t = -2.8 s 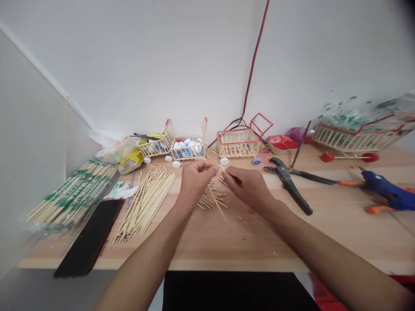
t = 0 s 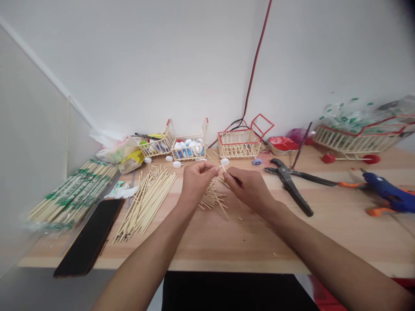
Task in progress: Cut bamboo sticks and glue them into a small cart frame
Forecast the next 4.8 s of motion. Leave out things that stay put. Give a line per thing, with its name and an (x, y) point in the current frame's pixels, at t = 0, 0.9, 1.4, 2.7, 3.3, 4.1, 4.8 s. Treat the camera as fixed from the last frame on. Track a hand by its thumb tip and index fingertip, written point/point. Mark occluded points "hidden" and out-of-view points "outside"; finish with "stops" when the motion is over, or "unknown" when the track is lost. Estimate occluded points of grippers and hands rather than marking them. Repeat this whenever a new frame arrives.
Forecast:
right hand: (226, 175)/(235, 186) (225, 175)/(235, 185) (225, 175)/(234, 185) (227, 174)/(231, 184) (226, 175)/(227, 184) (229, 173)/(227, 181) (230, 172)/(228, 179)

